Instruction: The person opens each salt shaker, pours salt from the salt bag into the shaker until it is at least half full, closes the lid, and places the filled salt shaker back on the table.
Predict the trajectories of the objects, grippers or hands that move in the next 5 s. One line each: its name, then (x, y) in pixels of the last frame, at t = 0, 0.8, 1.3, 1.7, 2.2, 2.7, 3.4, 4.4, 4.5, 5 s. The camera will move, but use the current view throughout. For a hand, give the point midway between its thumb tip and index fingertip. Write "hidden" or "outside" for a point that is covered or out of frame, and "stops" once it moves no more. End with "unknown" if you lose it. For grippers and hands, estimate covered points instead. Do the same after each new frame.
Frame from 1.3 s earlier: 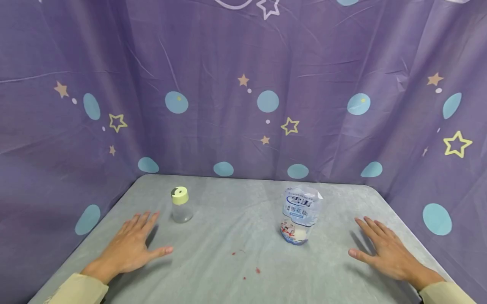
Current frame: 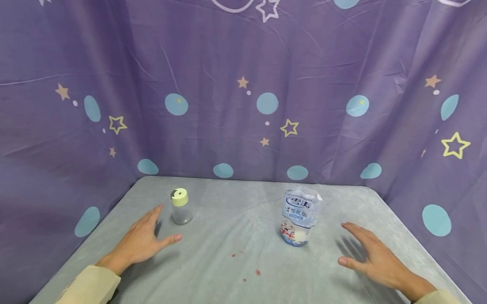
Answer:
clear salt shaker with pale green lid: (180, 207) (180, 207) (180, 207) (180, 207) (180, 207) (180, 207) (181, 206) (185, 210) (186, 210) (189, 213)
left hand: (164, 219) (169, 209) (173, 205) (175, 204) (178, 204) (179, 206) (178, 207) (183, 212) (183, 212) (187, 215)
right hand: (335, 241) (331, 246) (329, 248) (329, 249) (327, 252) (323, 257) (321, 260) stops

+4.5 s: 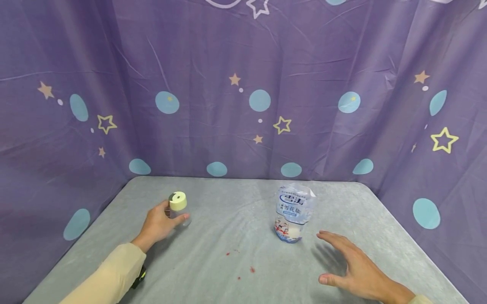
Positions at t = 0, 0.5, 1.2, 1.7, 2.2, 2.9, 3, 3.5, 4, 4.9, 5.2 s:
clear salt shaker with pale green lid: (179, 210) (182, 213) (188, 218) (192, 220) (196, 223) (204, 228) (205, 229) (209, 232) (215, 236) (223, 241) (226, 244)
left hand: (177, 212) (181, 214) (187, 218) (192, 221) (195, 224) (204, 229) (204, 229) (209, 232) (215, 237) (223, 242) (226, 245)
right hand: (313, 257) (313, 257) (307, 260) (304, 263) (302, 265) (301, 267) (301, 268) (299, 267) (298, 268) stops

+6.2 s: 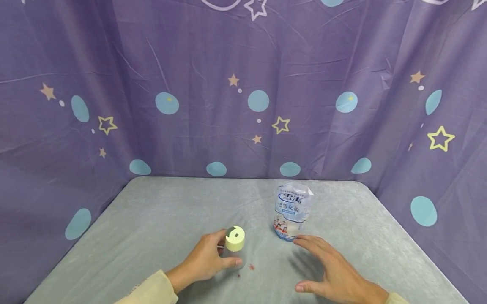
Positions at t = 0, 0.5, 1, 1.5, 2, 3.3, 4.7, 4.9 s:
clear salt shaker with pale green lid: (234, 248) (238, 252) (242, 255) (246, 256) (249, 258) (260, 261) (265, 262) (266, 262)
left hand: (234, 252) (238, 254) (242, 258) (245, 259) (248, 262) (259, 268) (265, 273) (267, 271)
right hand: (289, 263) (287, 263) (284, 263) (279, 262) (275, 259) (266, 255) (258, 257) (259, 258)

